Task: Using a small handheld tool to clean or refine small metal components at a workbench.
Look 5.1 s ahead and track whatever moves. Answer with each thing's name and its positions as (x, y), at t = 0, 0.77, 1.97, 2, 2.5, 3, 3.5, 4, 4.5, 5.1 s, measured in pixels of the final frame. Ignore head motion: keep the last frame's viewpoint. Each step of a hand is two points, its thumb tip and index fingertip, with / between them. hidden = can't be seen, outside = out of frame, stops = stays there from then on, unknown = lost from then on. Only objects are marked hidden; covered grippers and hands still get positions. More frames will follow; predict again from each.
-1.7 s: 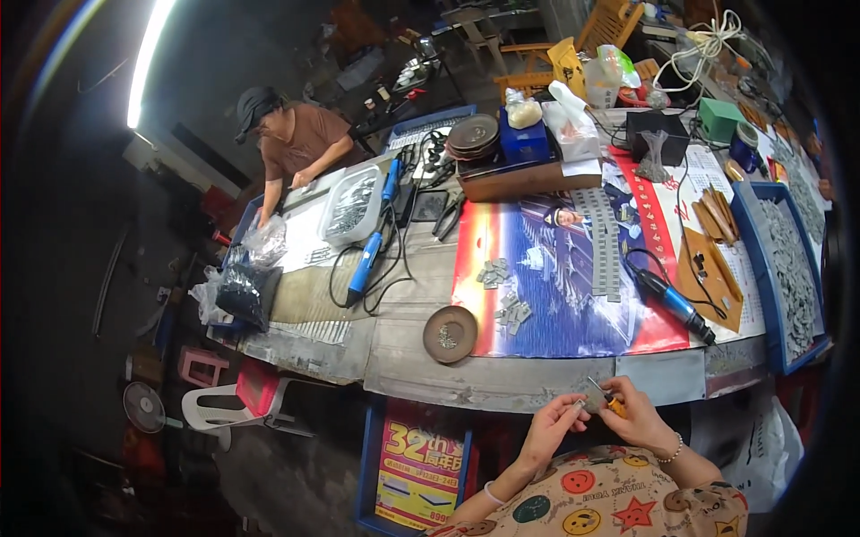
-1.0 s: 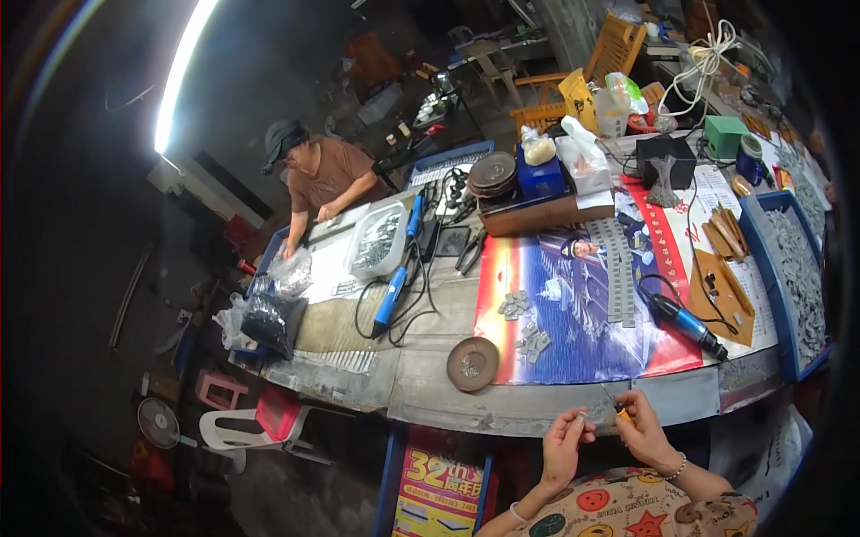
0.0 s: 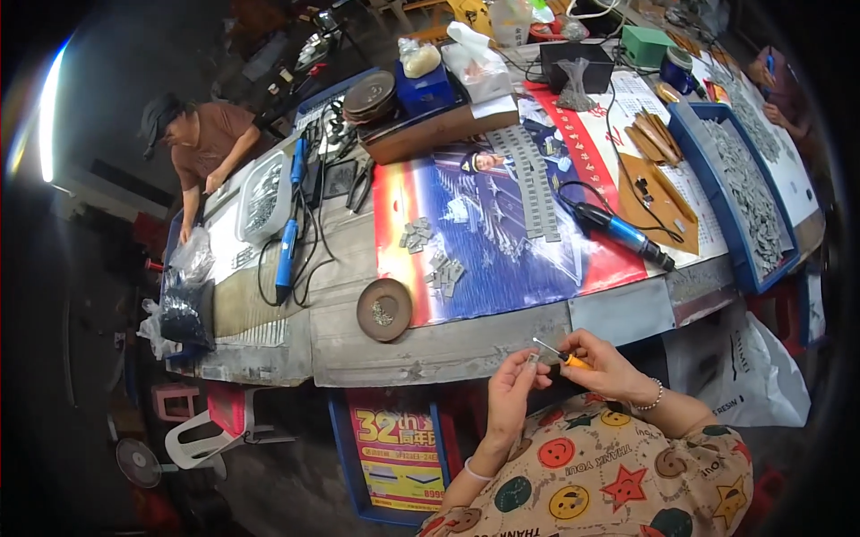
small orange-handled screwdriver: (566, 357) (454, 488) outside outside (614, 418) (652, 372) (628, 375) (599, 372) (583, 357) (574, 358)
small gray metal component: (532, 360) (530, 369) (540, 370) (542, 373) (541, 370) (540, 368) (565, 360) (545, 355) (542, 353) (538, 353)
left hand: (532, 366)/(537, 352) (534, 374)/(536, 361) (539, 376)/(543, 363) (540, 377)/(544, 363) (534, 379)/(538, 367) (538, 372)/(542, 360) (562, 363)/(567, 354) (544, 360)/(548, 351) (542, 355)/(545, 348) (540, 356)/(538, 347)
right hand: (566, 373)/(564, 353) (474, 491)/(406, 506) outside outside outside (653, 380)/(652, 376) (630, 386)/(633, 371) (607, 387)/(601, 366) (596, 376)/(587, 354) (578, 375)/(573, 357)

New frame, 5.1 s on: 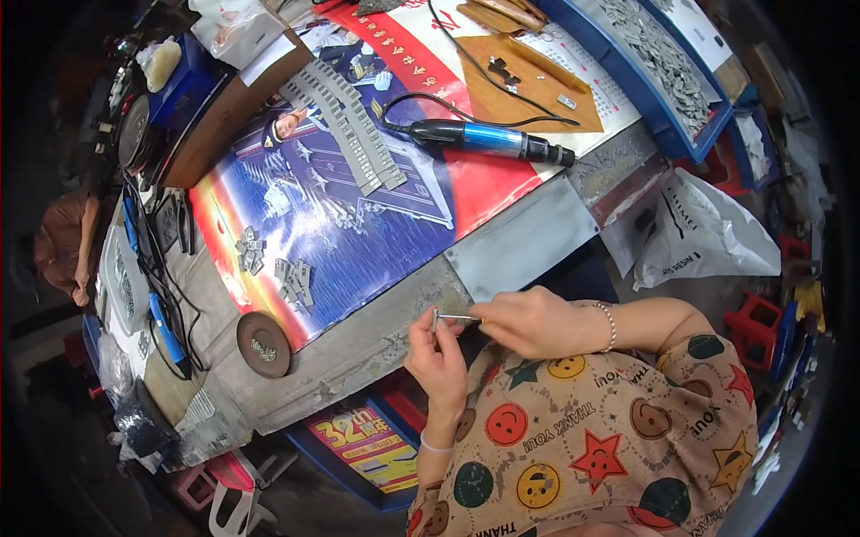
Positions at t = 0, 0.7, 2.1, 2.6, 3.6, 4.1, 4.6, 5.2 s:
small orange-handled screwdriver: (477, 318) (456, 317) (462, 308) (460, 336) (457, 348) (449, 355) (423, 378) (428, 358)
small gray metal component: (435, 318) (426, 315) (422, 322) (446, 359) (454, 366) (449, 372) (358, 414) hidden
left hand: (439, 322)/(434, 311) (431, 318)/(425, 309) (422, 328)/(425, 315) (442, 368)/(429, 336) (448, 371)/(437, 344) (445, 378)/(426, 348) (368, 420)/(353, 413) (414, 364)/(387, 353)
right hand: (491, 336)/(475, 318) (477, 331)/(457, 315) (477, 327)/(456, 307) (461, 357)/(460, 352) (456, 365)/(466, 369) (448, 370)/(455, 372) (422, 399)/(428, 396) (421, 382)/(399, 366)

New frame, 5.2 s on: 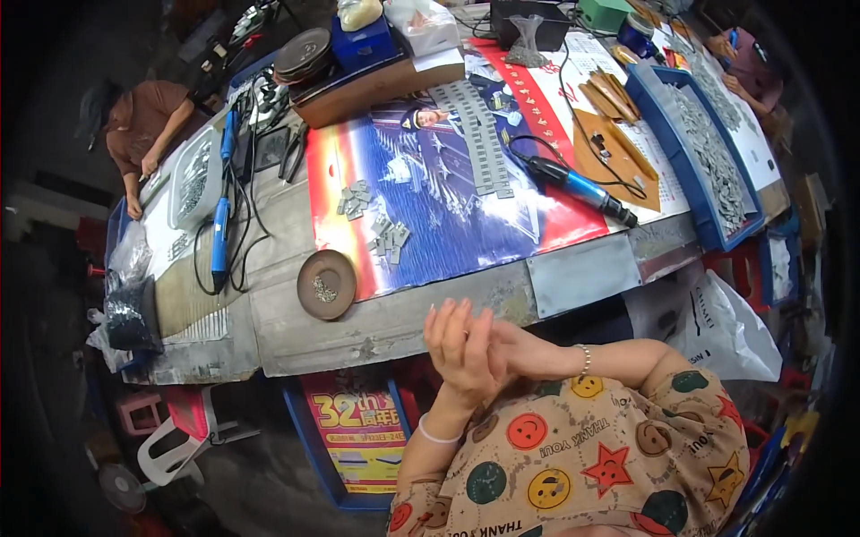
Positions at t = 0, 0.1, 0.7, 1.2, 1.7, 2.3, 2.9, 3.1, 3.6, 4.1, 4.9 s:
small orange-handled screwdriver: (488, 336) (491, 331) (521, 319) (517, 326) (525, 327) (524, 326) (512, 323) (513, 323) (514, 320) (501, 319) (497, 317)
small gray metal component: hidden hidden (388, 259) (433, 301) (471, 323) (475, 326) (472, 325) (472, 324) (471, 323) stops
left hand: (484, 329)/(474, 304) (426, 300)/(415, 283) (396, 265)/(383, 268) (433, 303)/(427, 299) (473, 326)/(477, 311) (477, 328)/(478, 313) (473, 328)/(474, 313) stops
right hand: (474, 356)/(456, 339) (493, 351)/(482, 345) (517, 337)/(510, 334) (517, 340)/(511, 318) (539, 344)/(525, 322) (539, 342)/(525, 320) (532, 343)/(518, 318) (532, 341)/(518, 319) (513, 335)/(504, 315) (513, 343)/(495, 319) (511, 335)/(494, 320)

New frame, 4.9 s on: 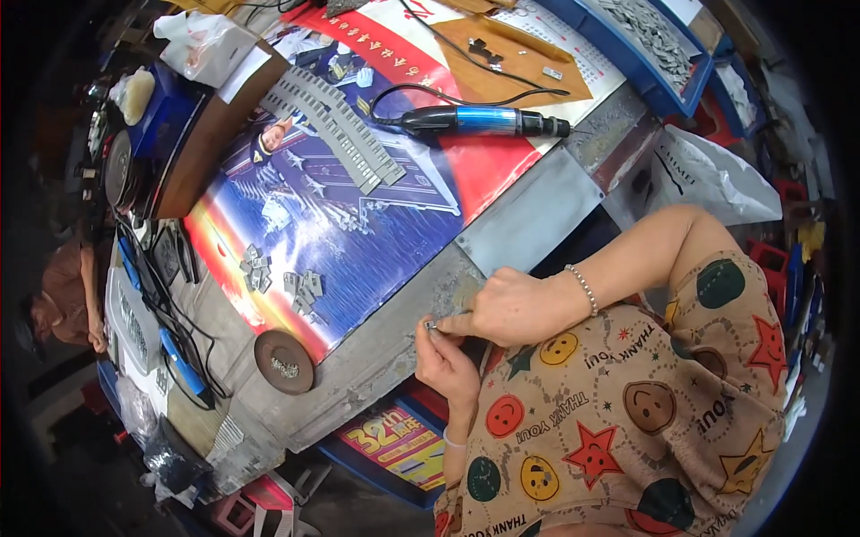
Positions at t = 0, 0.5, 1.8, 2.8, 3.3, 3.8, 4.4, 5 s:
small orange-handled screwdriver: (457, 318) (471, 321) (482, 338) (458, 358) (445, 363) (494, 317) (468, 333) (481, 330)
small gray metal component: (430, 325) (436, 329) (480, 364) (459, 382) hidden hidden hidden hidden
small gray metal component: hidden hidden hidden hidden hidden (302, 310) (313, 322) (324, 334)
left hand: (434, 331)/(428, 316) (439, 337)/(436, 319) (476, 366)/(451, 337) (453, 391)/(436, 367) (394, 419)/(380, 413) (310, 306)/(299, 309) (319, 332)/(315, 336) (327, 332)/(324, 328)
right hand: (481, 332)/(456, 321) (477, 328)/(460, 320) (485, 361)/(489, 358) (462, 375)/(468, 374) (450, 383)/(457, 381) (495, 336)/(496, 332) (471, 351)/(467, 341) (486, 349)/(482, 338)

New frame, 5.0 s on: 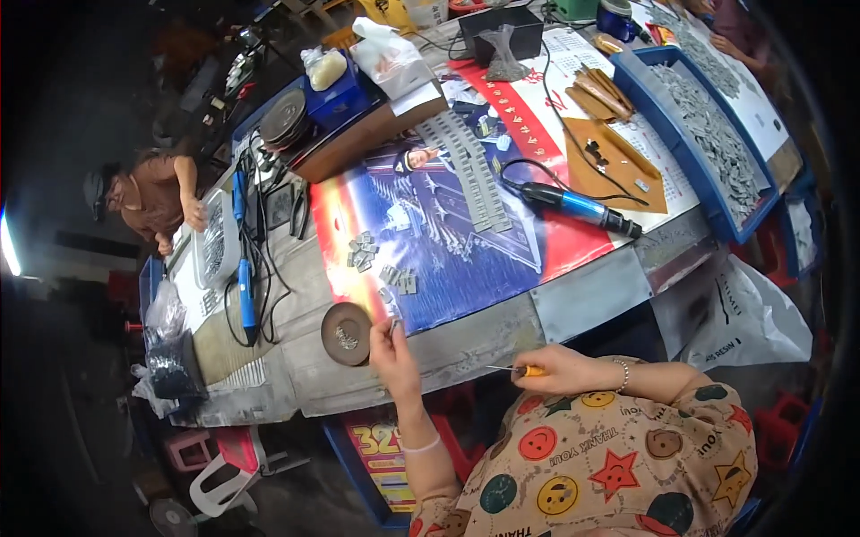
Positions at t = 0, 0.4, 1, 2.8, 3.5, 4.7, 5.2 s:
small orange-handled screwdriver: (521, 369) (523, 368) (500, 370) (544, 375) (534, 367) (520, 367) (513, 365)
small gray metal component: (394, 325) (392, 301) (439, 363) (500, 371) (496, 366) (494, 364) (490, 362)
left hand: (397, 324)/(395, 321) (395, 305)/(392, 305) (443, 370)/(439, 363) (502, 376)/(504, 357) (497, 372)/(499, 354) (497, 370)/(496, 355) (493, 367)/(492, 354)
right hand: (520, 385)/(520, 377) (521, 383)/(520, 375) (504, 388)/(499, 377) (553, 389)/(545, 359) (554, 381)/(538, 361) (548, 391)/(525, 362) (529, 380)/(513, 364)

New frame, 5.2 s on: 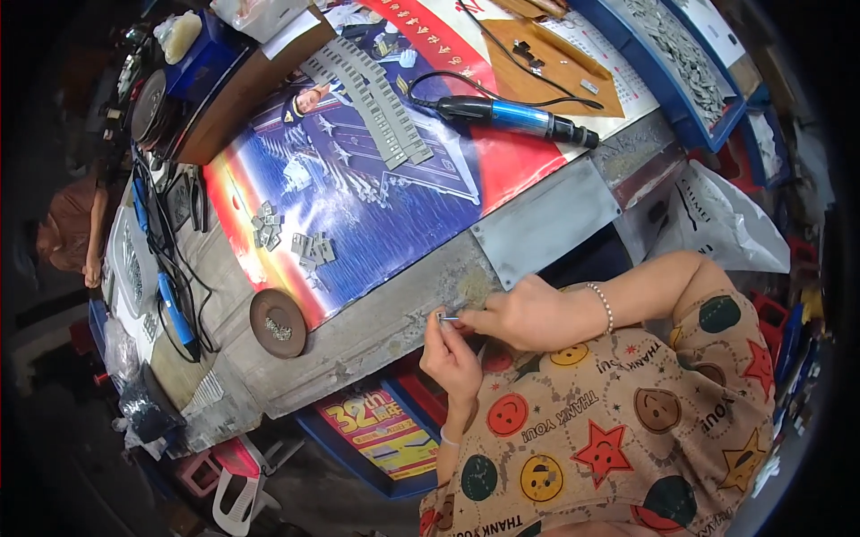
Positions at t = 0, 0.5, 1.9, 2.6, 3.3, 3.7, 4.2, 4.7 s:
small orange-handled screwdriver: (468, 320) (468, 320) (484, 320) (476, 328) (470, 333) (441, 356) (448, 360) (452, 358)
small gray metal component: (441, 318) (441, 318) (440, 340) (468, 357) (464, 350) (389, 400) hidden hidden
left hand: (446, 324)/(441, 309) (445, 323)/(438, 309) (442, 348)/(436, 320) (464, 359)/(446, 327) (460, 356)/(445, 326) (388, 404)/(387, 391) outside outside
right hand: (491, 333)/(467, 319) (495, 334)/(465, 318) (489, 337)/(476, 322) (478, 354)/(477, 352) (467, 349)/(472, 349) (439, 372)/(444, 372) (446, 380)/(453, 373) (454, 377)/(458, 368)

